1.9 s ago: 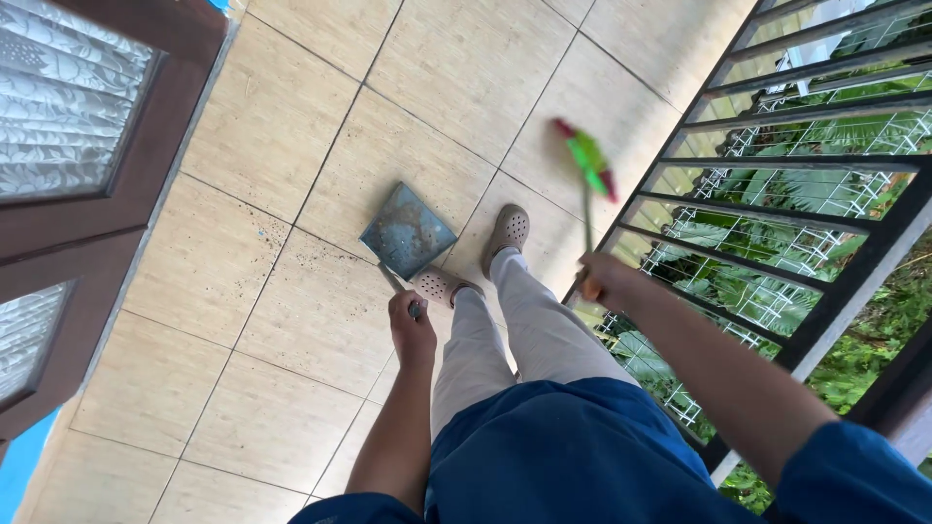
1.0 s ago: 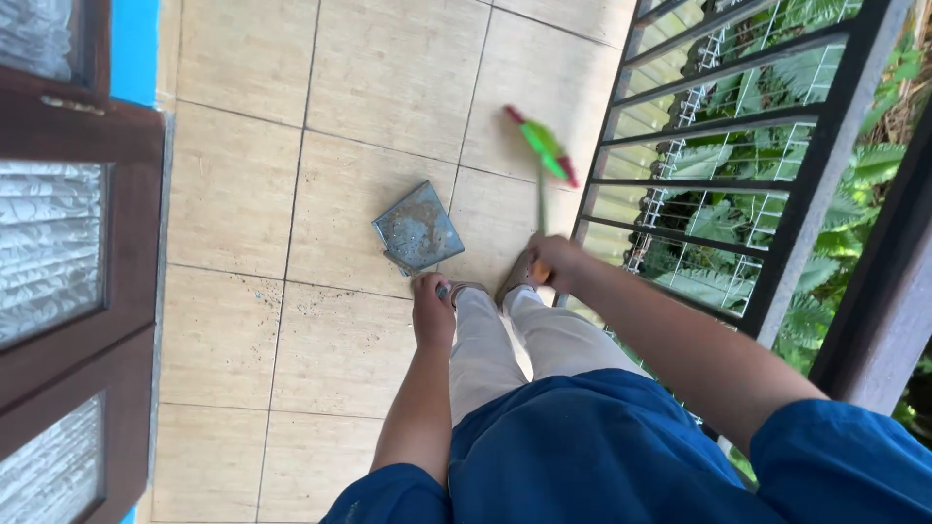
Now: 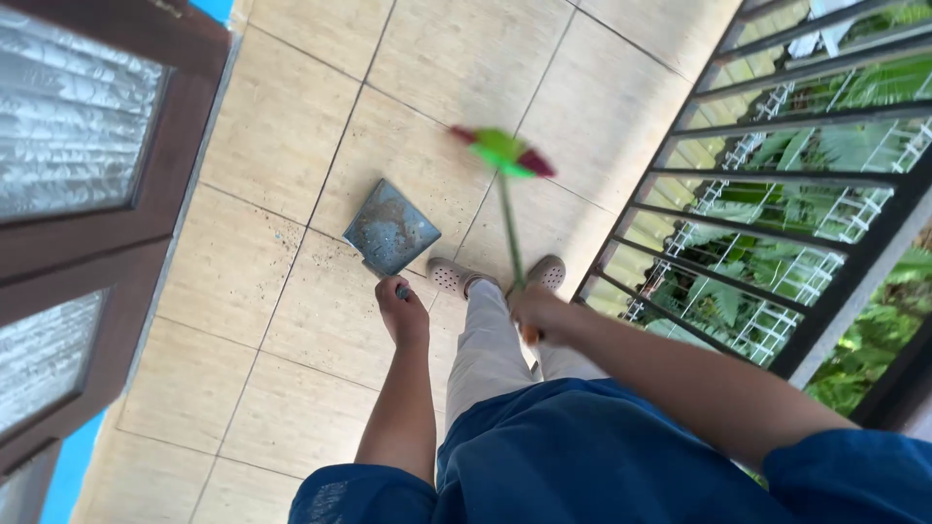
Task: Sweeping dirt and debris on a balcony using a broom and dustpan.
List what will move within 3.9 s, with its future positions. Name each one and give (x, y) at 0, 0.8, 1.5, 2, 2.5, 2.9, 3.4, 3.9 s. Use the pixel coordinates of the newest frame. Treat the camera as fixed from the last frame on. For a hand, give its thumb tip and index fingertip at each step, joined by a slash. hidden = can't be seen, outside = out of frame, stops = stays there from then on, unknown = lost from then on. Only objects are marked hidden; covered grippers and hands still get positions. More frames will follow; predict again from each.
green broom with red and yellow bristles: (501, 169) outside (349, 132) (396, 270) (440, 349) (376, 291) (454, 303) (336, 303)
gray long-handled dustpan: (390, 231) (409, 229) (429, 265) (460, 298) (489, 326) (489, 346) (445, 395) (422, 400)
left hand: (403, 287)/(403, 282) (438, 301)/(435, 301) (489, 320)/(489, 322) (556, 359)/(548, 362) (607, 402)/(610, 408) (608, 431)/(605, 438) outside outside
right hand: (510, 301)/(511, 309) (509, 99)/(515, 103) (535, 27)/(533, 26) (434, 165)/(447, 170) (455, 265)/(467, 272) (358, 183)/(363, 186) (428, 241)/(434, 242) (313, 195)/(326, 201)

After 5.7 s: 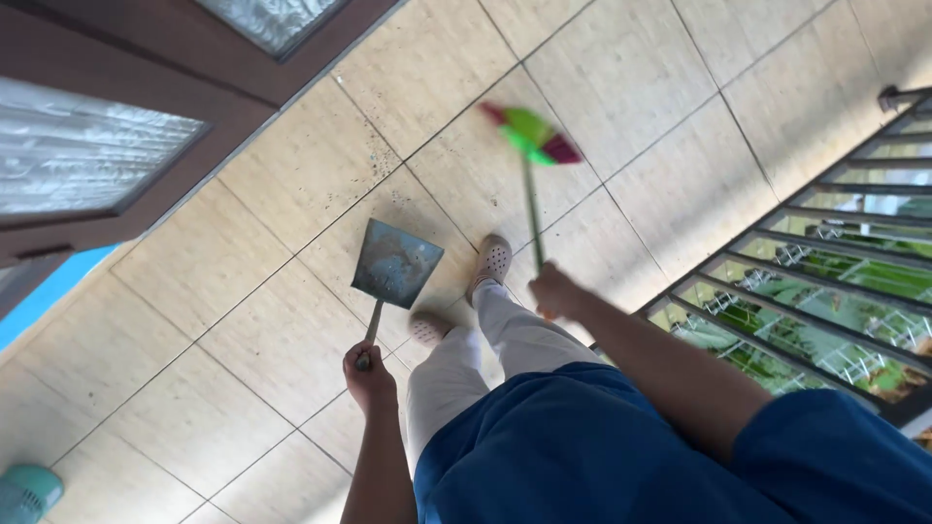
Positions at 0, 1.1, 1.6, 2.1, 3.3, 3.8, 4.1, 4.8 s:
green broom with red and yellow bristles: (527, 153) (414, 128) (456, 83) (452, 122) (386, 148) (408, 152) (549, 97) (416, 196)
gray long-handled dustpan: (395, 266) (363, 232) (378, 229) (380, 215) (367, 229) (367, 226) (373, 222) (389, 229)
left hand: (375, 347)/(369, 347) (371, 296)/(366, 297) (386, 284)/(387, 278) (395, 268)/(402, 265) (398, 277)/(403, 273) (395, 282)/(399, 280) (401, 285)/(405, 281) (405, 291)/(409, 290)
right hand: (538, 283)/(542, 276) (507, 288)/(510, 269) (510, 238)/(519, 216) (569, 299)/(573, 283) (471, 317)/(477, 294) (553, 328)/(548, 303) (577, 262)/(585, 249) (514, 383)/(517, 354)

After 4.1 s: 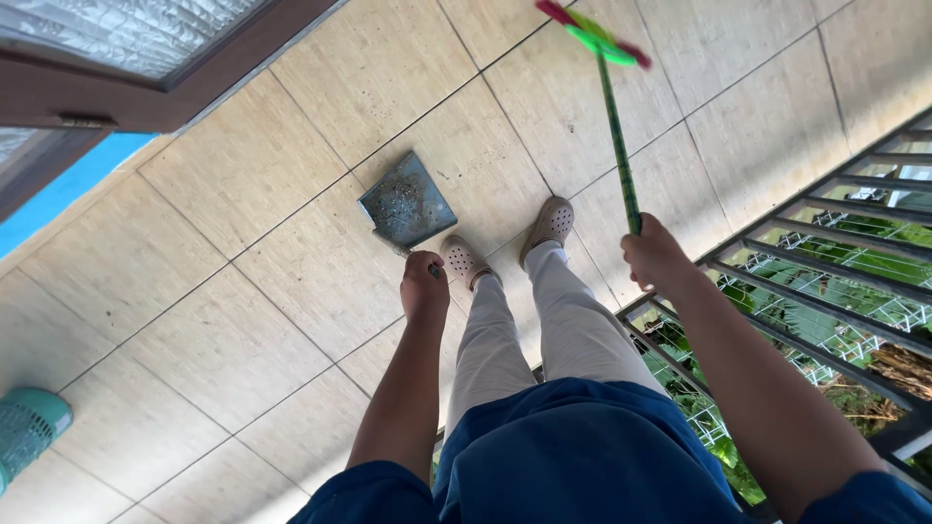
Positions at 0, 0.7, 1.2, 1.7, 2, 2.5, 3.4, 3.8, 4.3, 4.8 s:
green broom with red and yellow bristles: (603, 65) (464, 177) (689, 202) (542, 259) (690, 238) (657, 259) (451, 148) (370, 151) (340, 150) (373, 129)
gray long-handled dustpan: (406, 202) (421, 210) (451, 226) (490, 236) (501, 234) (514, 234) (388, 247) (347, 261) (335, 268) (322, 288)
left hand: (436, 268)/(440, 265) (438, 274)/(443, 273) (468, 293)/(470, 293) (485, 300)/(489, 300) (484, 300)/(489, 300) (495, 312)/(498, 312) (380, 340)/(382, 337) (342, 346)/(340, 343) (337, 353)/(334, 350) (335, 360)/(331, 358)
right hand: (628, 246)/(633, 231) (574, 376)/(570, 343) (665, 310)/(663, 305) (595, 439)/(591, 407) (672, 401)/(673, 381) (613, 353)/(610, 358) (554, 319)/(540, 299) (507, 267)/(493, 262) (466, 251)/(466, 254) (470, 259)/(473, 261)

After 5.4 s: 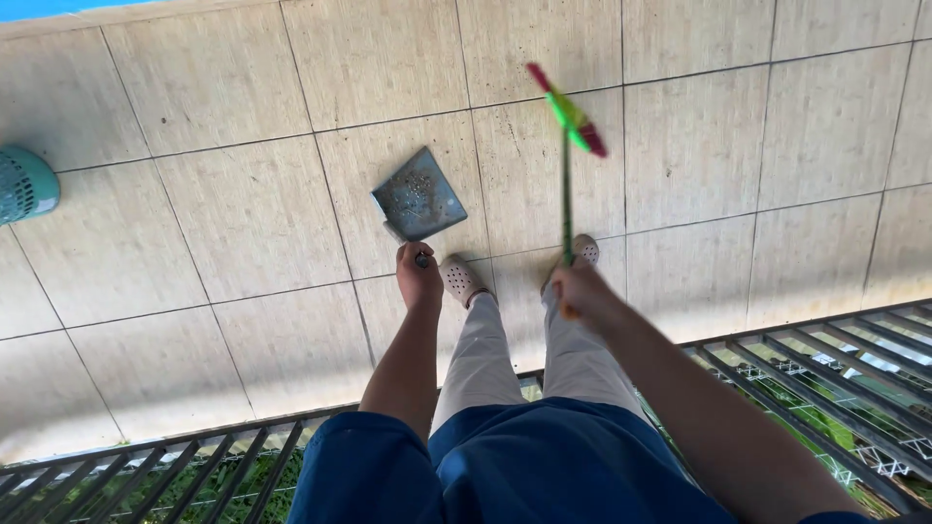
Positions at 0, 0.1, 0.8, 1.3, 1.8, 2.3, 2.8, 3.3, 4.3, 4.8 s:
green broom with red and yellow bristles: (565, 131) (515, 148) (515, 95) (414, 188) outside (459, 67) outside outside (512, 39) (689, 14)
gray long-handled dustpan: (417, 198) (414, 196) (401, 202) (411, 205) (418, 195) (411, 141) (426, 100) (437, 89) (405, 123) (480, 78)
left hand: (425, 260)/(427, 256) (425, 257)/(428, 253) (416, 266)/(417, 261) (415, 265)/(417, 260) (416, 260)/(416, 254) (412, 210)/(412, 203) (414, 173)/(414, 165) (413, 184)/(416, 180) (405, 208)/(405, 203) (463, 155)/(465, 151)
right hand: (555, 279)/(556, 278) (531, 312)/(532, 294) (569, 279)/(568, 247) (562, 345)/(540, 321) (632, 157)/(632, 151) (573, 263)/(566, 245) (670, 136)/(665, 140) (574, 167)/(588, 155) (580, 218)/(582, 206) (664, 160)/(662, 159)

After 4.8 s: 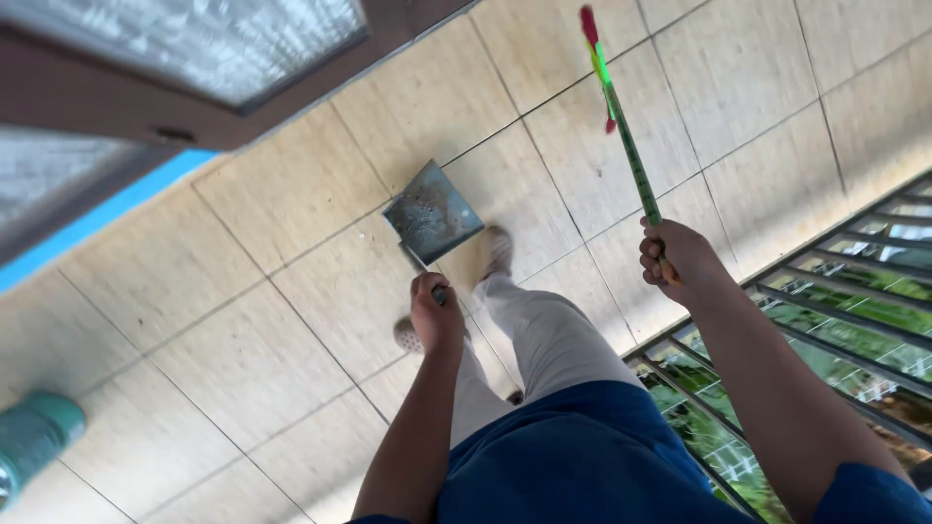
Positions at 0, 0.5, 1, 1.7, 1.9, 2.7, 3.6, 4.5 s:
green broom with red and yellow bristles: (609, 90) (637, 101) (512, 198) (616, 58) (508, 151) (460, 250) (386, 179) (276, 249)
gray long-handled dustpan: (431, 215) (455, 221) (468, 219) (467, 200) (462, 207) (431, 278) (364, 334) (349, 387)
left hand: (444, 293)/(445, 290) (456, 294)/(457, 293) (464, 291)/(470, 285) (467, 288)/(467, 286) (469, 282)/(468, 281) (459, 339)/(458, 337) (415, 373)/(411, 373) (402, 425)/(394, 427)
right hand: (648, 235)/(643, 226) (635, 209)/(634, 220) (593, 402)/(572, 379) (625, 202)/(627, 212) (611, 317)/(604, 305) (571, 378)/(565, 379) (478, 289)/(491, 286) (415, 298)/(425, 283)

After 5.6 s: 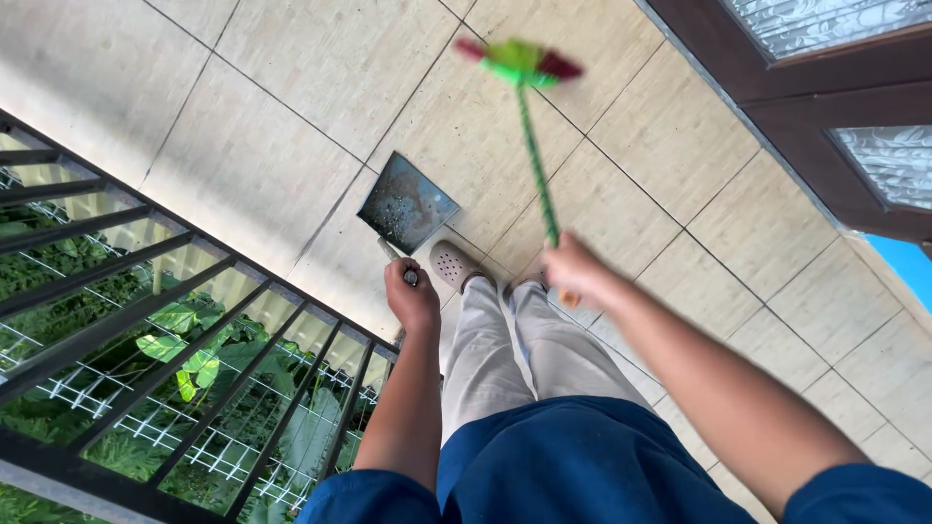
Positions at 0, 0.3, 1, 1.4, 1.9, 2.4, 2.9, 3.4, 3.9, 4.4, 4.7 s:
green broom with red and yellow bristles: (520, 84) (397, 256) (509, 75) (506, 110) (484, 94) (500, 90) (476, 93) (439, 57) outside (573, 52) (590, 72)
gray long-handled dustpan: (406, 205) (407, 213) (415, 204) (402, 160) (414, 128) (361, 111) (302, 95) (205, 15) outside outside (410, 5)
left hand: (416, 273)/(415, 269) (408, 280)/(406, 277) (392, 271)/(390, 271) (391, 249)/(389, 247) (388, 235)/(383, 232) (317, 189)/(306, 177) (251, 177)/(243, 179) (176, 79)/(134, 68) (352, 68)/(334, 44) (522, 173)/(537, 161) (553, 211)/(569, 191)
right hand: (547, 257)/(548, 256) (539, 392)/(522, 386) (568, 150)/(546, 186) (582, 112)/(558, 102) (546, 128)/(531, 112) (557, 100)/(547, 93) (474, 88)/(464, 79) (383, 53)/(389, 43) (372, 31)/(379, 19) (556, 99)/(558, 88) (571, 117)/(576, 112)

